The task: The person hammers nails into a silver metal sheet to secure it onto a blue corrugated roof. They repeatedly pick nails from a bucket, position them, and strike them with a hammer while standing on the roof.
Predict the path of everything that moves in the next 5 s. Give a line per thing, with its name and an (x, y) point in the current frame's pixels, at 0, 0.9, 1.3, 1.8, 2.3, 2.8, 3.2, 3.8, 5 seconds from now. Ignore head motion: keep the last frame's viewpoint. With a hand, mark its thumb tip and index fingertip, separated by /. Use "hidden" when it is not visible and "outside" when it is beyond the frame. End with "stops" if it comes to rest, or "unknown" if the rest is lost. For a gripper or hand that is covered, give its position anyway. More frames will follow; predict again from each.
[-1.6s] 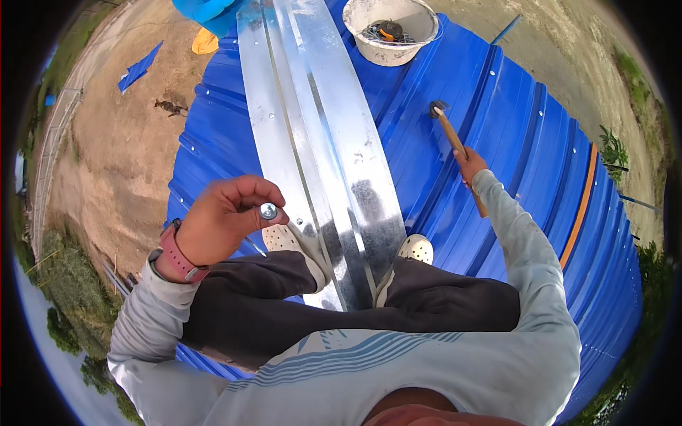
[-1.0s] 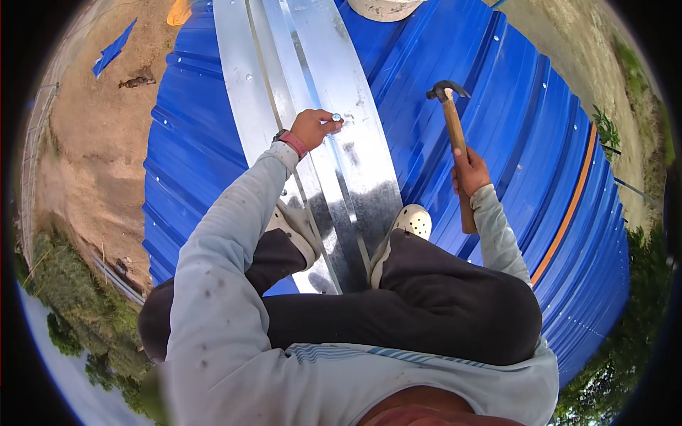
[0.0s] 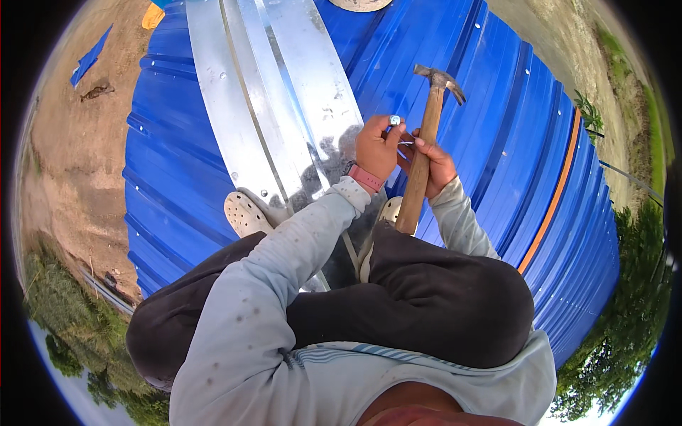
wooden-handled claw hammer: (427, 133) (427, 151) (421, 156) (422, 156) (424, 156) (424, 154) (424, 153) (423, 155) (381, 142)
silver roofing nail: (394, 121) (321, 103) (318, 112) (322, 121) (324, 125) (329, 128) (332, 126) (327, 127) (324, 132)
silver roofing nail: (405, 143) (415, 193) hidden hidden hidden hidden hidden hidden hidden
left hand: (399, 127)/(397, 123) (329, 110)/(328, 105) (320, 122)/(319, 120) (323, 128)/(321, 127) (325, 131)/(321, 130) (329, 135)/(326, 133) (329, 131)/(329, 132) (326, 132)/(325, 131) (324, 135)/(322, 135)
right hand: (417, 141)/(412, 135) (427, 151)/(417, 147) (423, 163)/(409, 161) (422, 176)/(414, 166) (426, 176)/(417, 168) (425, 175)/(417, 167) (427, 174)/(419, 167) (421, 174)/(415, 165) (391, 190)/(398, 173)

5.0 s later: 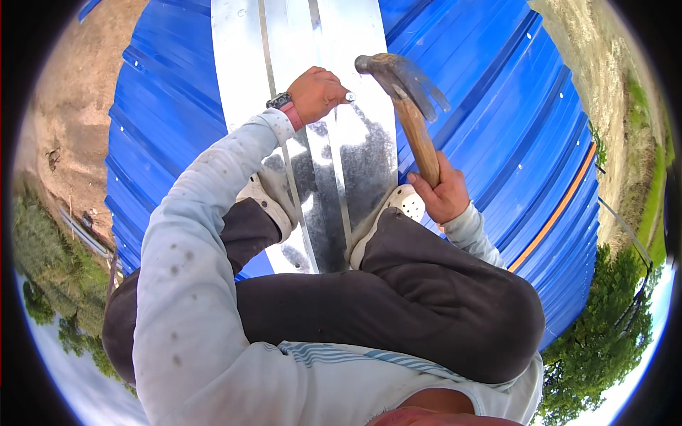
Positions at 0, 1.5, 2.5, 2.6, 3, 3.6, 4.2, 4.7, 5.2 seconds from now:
wooden-handled claw hammer: (413, 126) (390, 133) (396, 132) (410, 147) (404, 144) (379, 133) (390, 126) (369, 123) (449, 132)
left hand: (347, 100)/(344, 99) (339, 99)/(338, 98) (330, 86)/(340, 85) (327, 79)/(340, 76) (312, 58)/(325, 52) (313, 62)/(327, 54) (312, 63)/(325, 56) (319, 67)/(328, 63) (408, 152)/(417, 148)
right hand: (412, 179)/(422, 162) (401, 176)/(408, 167) (404, 177)/(411, 166) (411, 184)/(417, 171) (408, 178)/(413, 166) (398, 166)/(404, 159) (400, 167)/(404, 159) (387, 162)/(393, 158) (421, 139)/(419, 143)

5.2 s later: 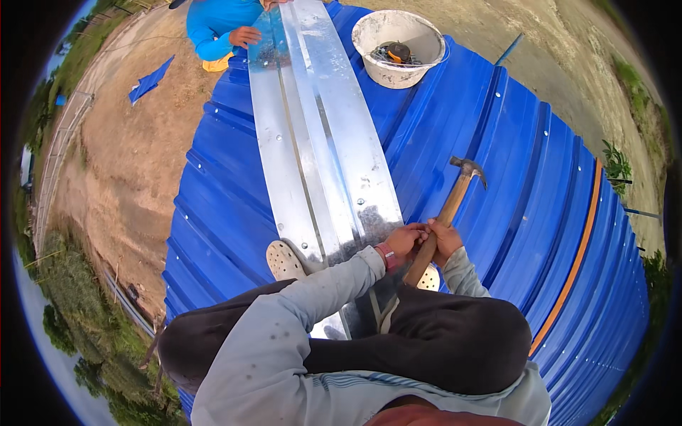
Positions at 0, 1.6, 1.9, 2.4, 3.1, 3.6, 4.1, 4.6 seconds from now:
wooden-handled claw hammer: (450, 208) (407, 196) (377, 180) (378, 175) (379, 171) (373, 170) (370, 168) (374, 145)
silver roofing nail: (423, 230) (331, 93) (331, 90) (334, 88) (341, 89) stops
left hand: (422, 234)/(430, 229) (335, 99)/(335, 93) (334, 95)/(335, 88) (337, 91)/(340, 85) (342, 94)/(347, 84) (340, 92)/(341, 87) stops
right hand: (428, 220)/(428, 224) (408, 240)/(416, 238) (361, 209)/(368, 213) (359, 200)/(364, 206) (361, 200)/(366, 204) (356, 195)/(361, 199) (352, 192)/(359, 196) (355, 174)/(362, 178)

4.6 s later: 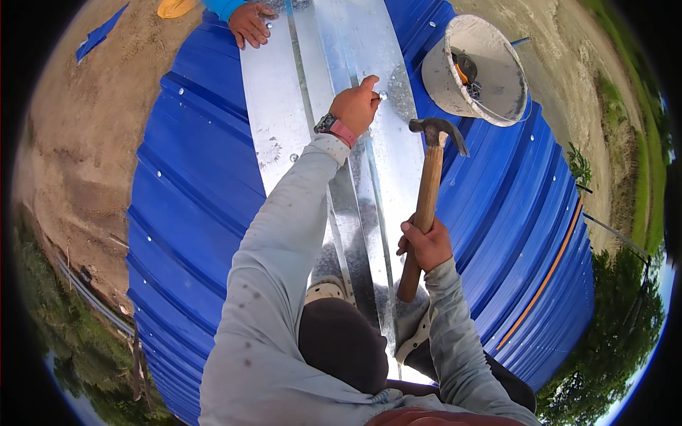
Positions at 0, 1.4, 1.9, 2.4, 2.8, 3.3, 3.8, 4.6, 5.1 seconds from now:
wooden-handled claw hammer: (427, 192) (422, 173) (403, 158) (412, 153) (406, 155) (416, 160) (406, 152) (422, 159) (400, 158)
silver roofing nail: (382, 96) (384, 99) (378, 96) (377, 103) (378, 105) (379, 102) (374, 108) stops
left hand: (378, 99)/(377, 81) (380, 104)/(381, 89) (377, 105)/(378, 89) (374, 105)/(375, 87) (373, 106)/(375, 88) (368, 111)/(375, 90) (349, 97)/(362, 78) (339, 92)/(349, 71) (347, 93)/(357, 73)
right hand: (404, 225)/(408, 227) (399, 206)/(405, 208) (390, 187)/(403, 189) (398, 187)/(405, 186) (396, 191)/(404, 188) (394, 196)/(398, 196) (393, 190)/(399, 185) (397, 195)/(400, 192) (392, 181)/(397, 182)

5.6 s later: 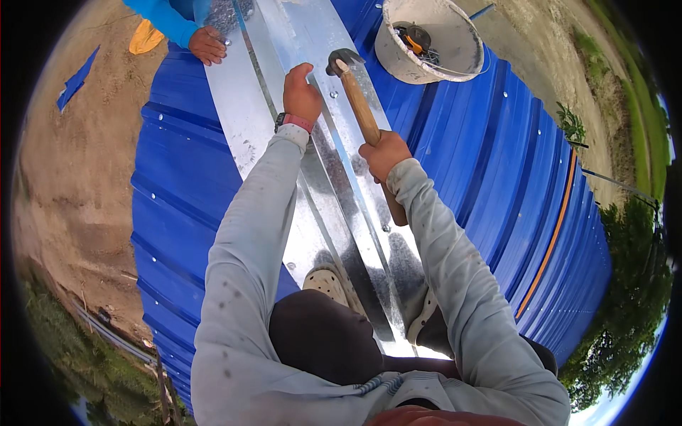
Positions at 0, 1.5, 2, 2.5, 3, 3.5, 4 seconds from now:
wooden-handled claw hammer: (365, 120) (467, 231) (467, 229) (474, 253) (494, 424) outside (525, 399)
white bucket of nails: (429, 40) (429, 40) (403, 47) (398, 156) (276, 322) (182, 382) outside
left hand: (308, 86)/(312, 68) (346, 138)/(335, 131) (404, 32)/(384, 46) (355, 139)/(360, 143) (248, 386)/(252, 357) (203, 417)/(215, 397) outside
right hand: (363, 150)/(369, 157) (484, 259)/(487, 246) (484, 258)/(484, 249) (471, 286)/(473, 280) outside outside (516, 421)/(518, 420)

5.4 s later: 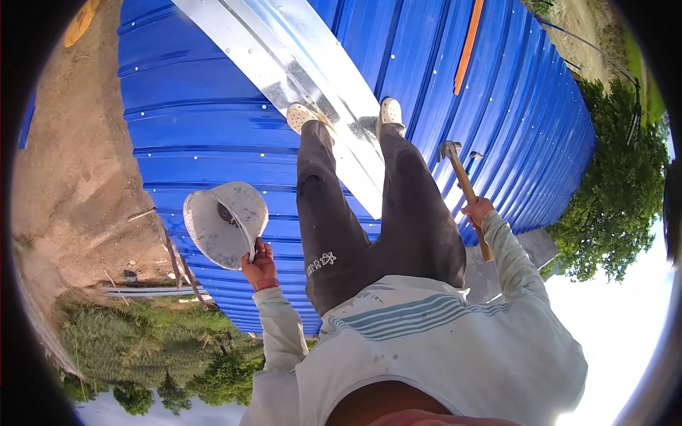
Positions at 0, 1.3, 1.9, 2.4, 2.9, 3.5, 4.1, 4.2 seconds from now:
wooden-handled claw hammer: (467, 190) (480, 214) (483, 235) (484, 208) (399, 108) (433, 81) (467, 137) (463, 136)
white bucket of nails: (226, 224) (234, 211) (305, 201) (354, 173) (352, 189) (425, 173) (452, 126) (452, 125)
left hand: (245, 254)/(252, 241) (243, 247)/(247, 233) (299, 231)/(304, 216) (353, 204)/(357, 197) (342, 228)/(339, 215) (397, 197)/(393, 189) (436, 139)/(434, 135) (439, 137)/(433, 135)
right hand: (461, 213)/(467, 213) (474, 235)/(478, 235) (475, 251)/(479, 251) (479, 226)/(485, 223) (408, 124)/(413, 116) (433, 103)/(434, 94) (456, 143)/(459, 145) (453, 142)/(456, 143)

